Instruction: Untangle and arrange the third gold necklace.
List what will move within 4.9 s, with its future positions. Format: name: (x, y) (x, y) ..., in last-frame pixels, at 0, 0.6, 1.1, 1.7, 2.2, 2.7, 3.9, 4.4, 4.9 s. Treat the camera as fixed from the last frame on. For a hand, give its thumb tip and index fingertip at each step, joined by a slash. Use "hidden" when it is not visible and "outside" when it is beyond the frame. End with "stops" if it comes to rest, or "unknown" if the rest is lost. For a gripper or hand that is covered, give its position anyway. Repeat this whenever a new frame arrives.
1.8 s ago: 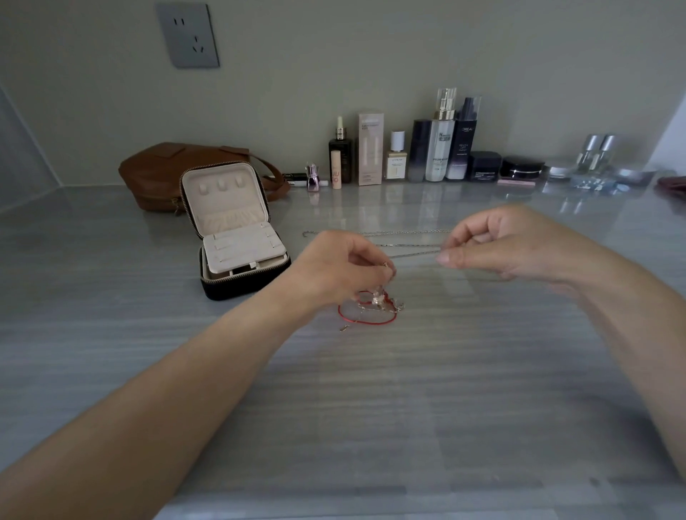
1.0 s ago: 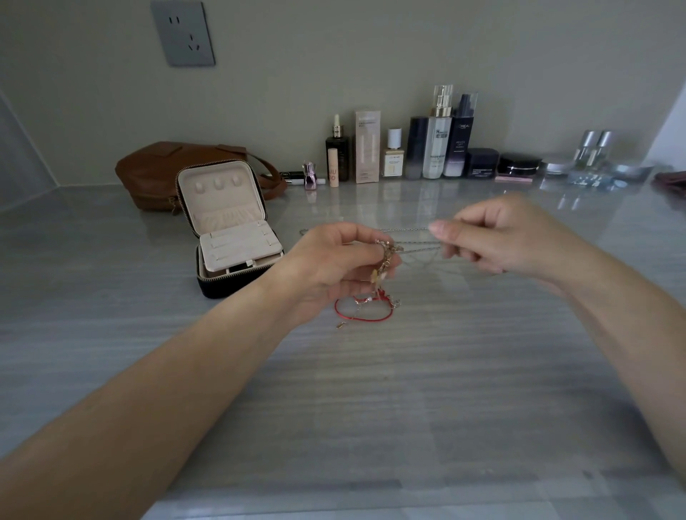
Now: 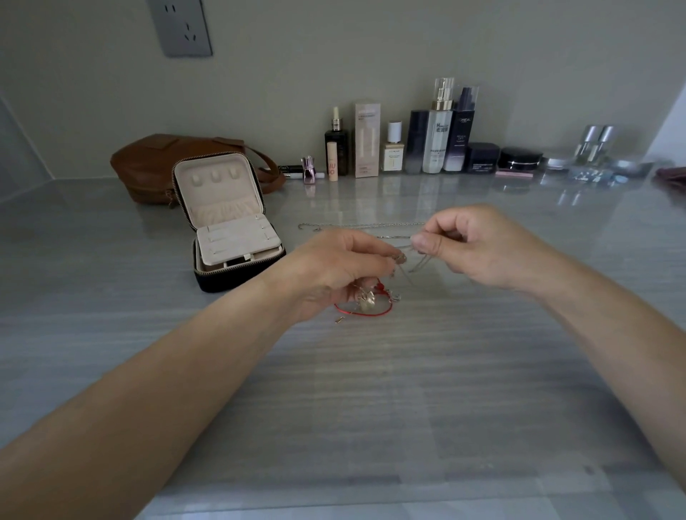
gold necklace with black pendant: (416, 263) (421, 270) (435, 270) (427, 288) (430, 301) (431, 281) (421, 272) (399, 268) (415, 283)
left hand: (396, 273)/(406, 262) (376, 277)/(380, 265) (388, 277)/(379, 271) (395, 284)/(400, 270) (404, 289)/(404, 265) (405, 260)/(410, 259) (390, 234)/(390, 240) (386, 225)/(387, 230) (393, 231)/(400, 242)
right hand: (406, 237)/(415, 253) (448, 275)/(441, 264) (452, 262)/(453, 266) (428, 291)/(429, 286) (400, 275)/(402, 276) (406, 249)/(408, 254) (400, 252)/(407, 254) (390, 274)/(398, 275) (404, 235)/(408, 241)

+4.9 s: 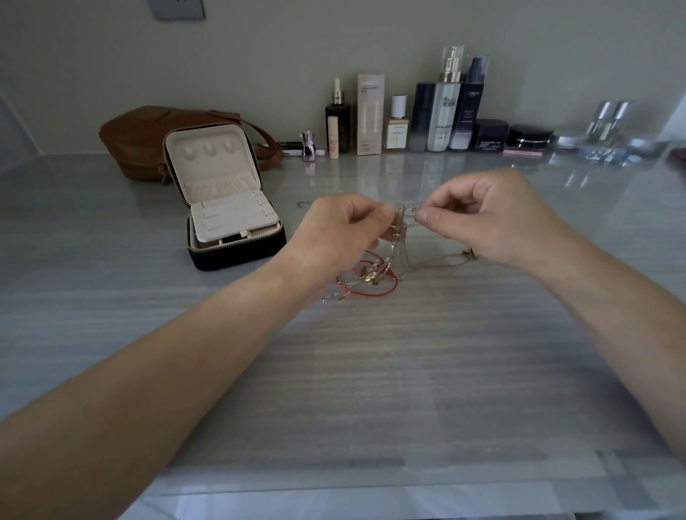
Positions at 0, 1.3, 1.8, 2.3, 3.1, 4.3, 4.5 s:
gold necklace with black pendant: (420, 262) (430, 259) (418, 265) (414, 263) (412, 258) (390, 235) (390, 234)
tangle of chains and red cords: (370, 272) (370, 273) (368, 274) (365, 273) (357, 273) (357, 268) (355, 267)
left hand: (398, 207)/(406, 218) (401, 245)/(406, 243) (392, 245)/(392, 245) (391, 241)/(393, 242) (373, 236)/(372, 240) (359, 213)/(362, 219) (355, 214)/(359, 218)
right hand: (410, 211)/(414, 217) (418, 207)/(421, 217) (398, 240)/(404, 244) (398, 239)/(393, 243) (432, 219)/(440, 208) (396, 236)/(390, 238) (397, 233)/(390, 235)

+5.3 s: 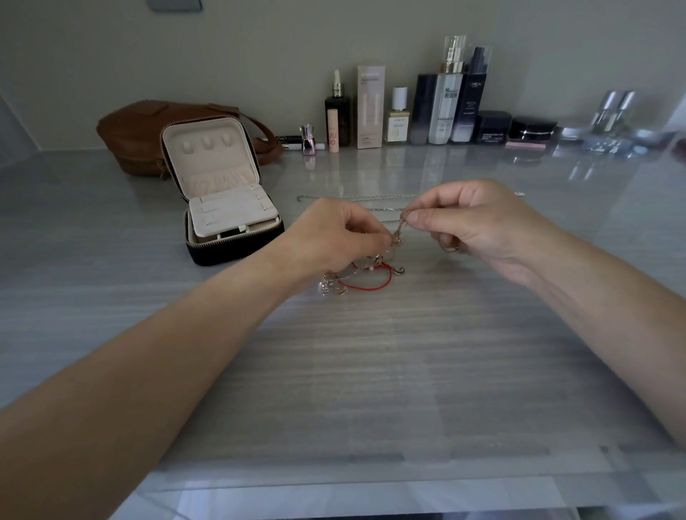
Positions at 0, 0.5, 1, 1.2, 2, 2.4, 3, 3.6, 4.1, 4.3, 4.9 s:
gold necklace with black pendant: (400, 231) (406, 247) (410, 244) (408, 247) (415, 243) (414, 244) (411, 252) (410, 251) (407, 255) (419, 260) (435, 294)
tangle of chains and red cords: (358, 270) (353, 266) (351, 266) (350, 266) (348, 267) (350, 266) (351, 266) (350, 266) (345, 263) (350, 265) (350, 266)
left hand: (393, 242)/(393, 243) (369, 223)/(371, 230) (376, 219)/(373, 220) (367, 218)/(368, 221) (356, 215)/(359, 221) (359, 214)/(361, 220) (360, 198)/(363, 204) (360, 200)/(365, 207) (347, 202)/(351, 213) (357, 198)/(364, 210) (359, 197)/(365, 207)
right hand: (399, 222)/(398, 217) (406, 220)/(399, 228) (408, 214)/(407, 226) (415, 222)/(413, 233) (428, 209)/(423, 221) (428, 211)/(423, 220) (395, 234)/(400, 233) (409, 228)/(415, 241) (412, 278)/(419, 255) (430, 299)/(436, 269) (391, 236)/(393, 238)

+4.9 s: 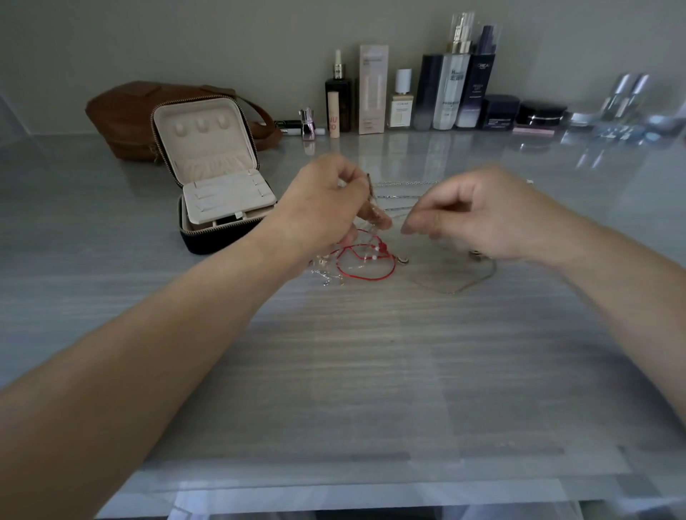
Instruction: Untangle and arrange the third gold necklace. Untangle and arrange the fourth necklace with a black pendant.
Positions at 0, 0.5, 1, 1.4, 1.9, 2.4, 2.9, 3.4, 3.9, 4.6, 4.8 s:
gold necklace with black pendant: (442, 285) (444, 282) (461, 267) (482, 245) (462, 249) (462, 223) (445, 246) (480, 223) (479, 226) (400, 218) (400, 218)
tangle of chains and red cords: (354, 255) (361, 263) (361, 258) (361, 258) (361, 252) (361, 252) (361, 252) (361, 252) (361, 252) (371, 250) (369, 249)
left hand: (363, 182)/(369, 193) (386, 242)/(391, 220) (368, 224)/(392, 223) (365, 230)/(377, 236) (401, 195)/(397, 173) (420, 179)/(421, 198) (380, 143)/(386, 159) (397, 188)/(391, 196) (389, 217)/(386, 216) (386, 216)/(385, 220) (384, 216)/(386, 211)
right hand: (397, 223)/(399, 226) (420, 194)/(417, 201) (446, 181)/(449, 186) (496, 149)/(509, 157) (441, 176)/(442, 183) (453, 170)/(453, 176) (484, 255)/(493, 248) (559, 220)/(563, 216) (557, 233)/(572, 226) (401, 224)/(405, 228) (406, 213)/(412, 222)

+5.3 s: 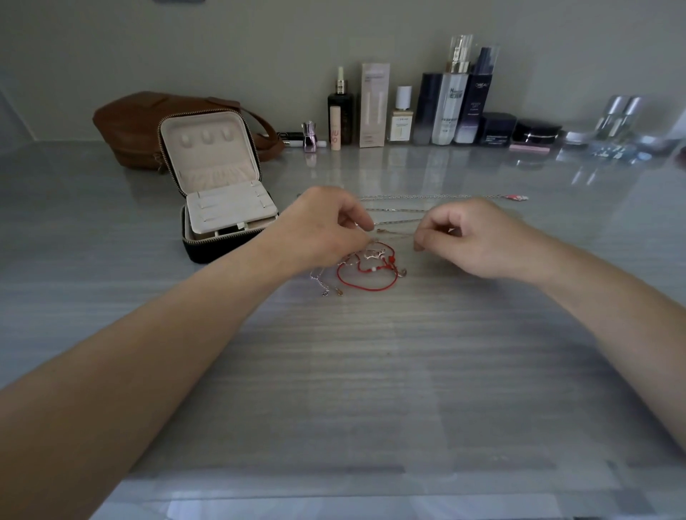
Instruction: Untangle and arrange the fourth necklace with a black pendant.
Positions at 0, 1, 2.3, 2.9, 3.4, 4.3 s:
gold necklace with black pendant: (399, 234) (438, 234) (466, 238) (469, 233) (475, 205) (416, 141)
tangle of chains and red cords: (362, 263) (367, 277) (329, 285) stops
left hand: (358, 235)/(376, 230) (389, 288)/(373, 293) (386, 222)/(375, 233) (371, 240)/(366, 242) (432, 175)/(432, 178) (458, 23)/(470, 31)
right hand: (408, 234)/(409, 250) (425, 202)/(422, 212) (545, 240)/(551, 241) (567, 182)/(551, 179) (494, 120)/(480, 110) outside

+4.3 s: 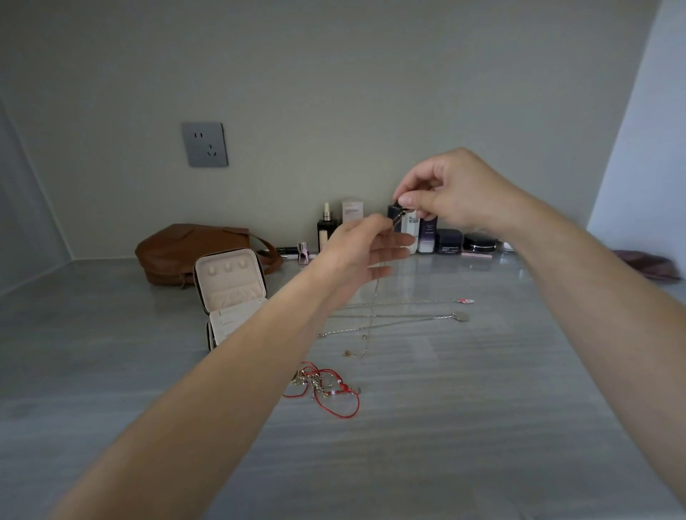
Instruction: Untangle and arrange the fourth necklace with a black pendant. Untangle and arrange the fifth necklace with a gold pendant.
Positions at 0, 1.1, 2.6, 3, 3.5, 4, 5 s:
gold necklace with black pendant: (375, 284) (377, 287) (407, 306) (382, 283) (408, 260) (415, 329) (416, 344)
left hand: (392, 222)/(398, 229) (370, 227)/(378, 228) (389, 250)/(394, 269) (390, 249)/(384, 269) (367, 266)/(358, 279) (355, 333)/(347, 340) (347, 332)/(339, 328)
right hand: (398, 197)/(391, 198) (386, 213)/(386, 211) (411, 250)/(407, 252) (444, 227)/(442, 228) (493, 239)/(493, 242) (494, 309)/(491, 312) (492, 330)/(490, 331)

